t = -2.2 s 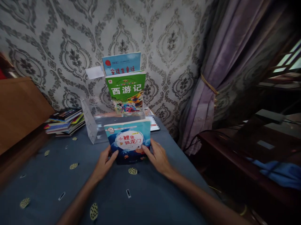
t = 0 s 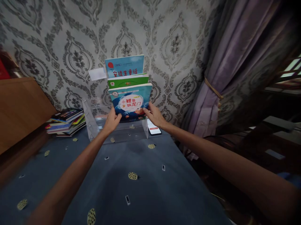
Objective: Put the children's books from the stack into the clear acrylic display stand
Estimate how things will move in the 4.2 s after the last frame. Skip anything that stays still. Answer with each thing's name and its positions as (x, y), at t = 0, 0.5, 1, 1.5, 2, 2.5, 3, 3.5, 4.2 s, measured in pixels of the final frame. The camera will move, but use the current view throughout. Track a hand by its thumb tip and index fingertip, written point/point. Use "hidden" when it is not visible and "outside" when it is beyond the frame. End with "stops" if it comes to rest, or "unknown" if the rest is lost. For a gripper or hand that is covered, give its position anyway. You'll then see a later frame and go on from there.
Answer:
teal children's book with a carp cover: (131, 104) (127, 110) (128, 110) (131, 110) stops
right hand: (143, 108)/(144, 109) (139, 111)/(139, 110) (140, 110)/(145, 100) (143, 109)/(142, 105) (143, 109)/(142, 105) (143, 109)/(142, 103) (143, 109)/(142, 104) stops

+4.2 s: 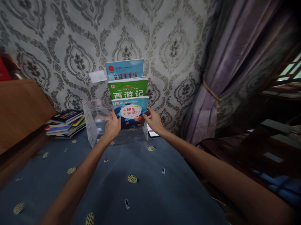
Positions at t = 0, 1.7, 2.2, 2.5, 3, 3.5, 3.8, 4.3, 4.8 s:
dark blue glossy book: (66, 116) (66, 116) (66, 116) (66, 116) (66, 116) (69, 116) (67, 117) (62, 124) (68, 153)
right hand: (144, 115)/(143, 108) (138, 158)/(136, 157) (136, 158)/(136, 157) (135, 160)/(135, 159) (101, 171)/(101, 173) (104, 174)/(101, 177) (103, 173)/(101, 176) stops

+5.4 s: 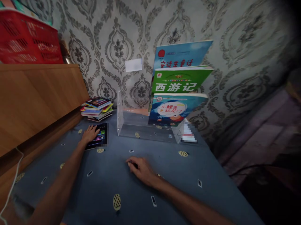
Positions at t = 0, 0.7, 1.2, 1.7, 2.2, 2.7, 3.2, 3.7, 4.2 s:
dark blue glossy book: (96, 136) (98, 147) (101, 159) (133, 169) (164, 172) (166, 171) (165, 171) (165, 172) (162, 170)
left hand: (99, 130)/(96, 126) (100, 140)/(99, 134) (106, 148)/(104, 140) (128, 156)/(129, 147) (152, 156)/(153, 147) (157, 158)/(156, 149) (157, 159)/(156, 149) (157, 158)/(157, 149) (161, 158)/(167, 149)
right hand: (129, 164)/(125, 164) (130, 162)/(126, 162) (160, 158)/(156, 150) (170, 157)/(166, 150) (173, 157)/(169, 151) (162, 160)/(158, 150) (168, 156)/(167, 148) (173, 154)/(167, 146) (176, 151)/(169, 144)

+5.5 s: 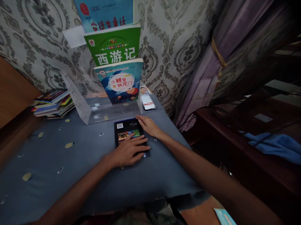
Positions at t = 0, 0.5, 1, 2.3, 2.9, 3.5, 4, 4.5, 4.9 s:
dark blue glossy book: (131, 139) (131, 137) (130, 133) stops
left hand: (142, 153)/(151, 149) (144, 158)/(152, 152) (143, 150)/(149, 144) (144, 150)/(149, 143) (140, 144)/(145, 137) (115, 123)/(119, 120) (117, 145)/(119, 139) (130, 161)/(135, 154) (146, 150)/(149, 147)
right hand: (138, 120)/(133, 116) (139, 123)/(133, 119) (139, 123)/(133, 120) (115, 127)/(110, 124) (134, 122)/(129, 119) (133, 122)/(129, 119) (133, 122)/(128, 119) (133, 122)/(130, 118) (137, 117)/(132, 114)

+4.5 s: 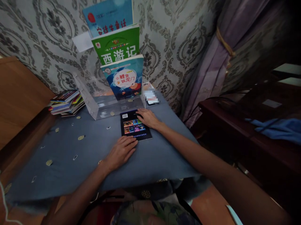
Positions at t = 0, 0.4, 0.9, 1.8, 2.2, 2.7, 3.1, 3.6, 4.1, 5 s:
dark blue glossy book: (135, 126) (135, 125) (135, 126) (135, 127) (134, 128) (134, 127) (134, 127) (134, 130) (134, 129) (139, 118)
left hand: (135, 149)/(140, 142) (149, 139)/(153, 136) (139, 114)/(142, 111) (128, 113)/(133, 113) (127, 113)/(131, 113) (128, 113)/(131, 113) (129, 113)/(133, 113) (128, 115)/(132, 114) (126, 110)/(125, 111) (121, 123)/(127, 120)
right hand: (137, 116)/(135, 113) (141, 111)/(136, 109) (145, 107)/(141, 105) (141, 114)/(137, 110) (142, 115)/(137, 112) (148, 129)/(141, 125) (150, 144)/(144, 136) (150, 149)/(144, 143) (150, 146)/(145, 142) (149, 107)/(144, 114)

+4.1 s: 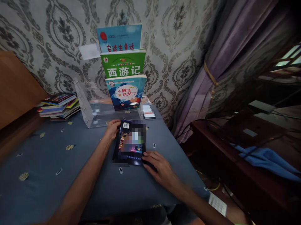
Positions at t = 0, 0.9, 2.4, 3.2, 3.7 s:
dark blue glossy book: (130, 142) (137, 133) (131, 140) stops
left hand: (123, 121)/(122, 122) (119, 138)/(125, 135) (122, 136)/(126, 130) (122, 135)/(126, 131) (125, 132)/(126, 127)
right hand: (145, 163)/(140, 159) (147, 122)/(141, 128) (124, 134)/(120, 127) (134, 128)/(132, 124) (140, 121)/(135, 119)

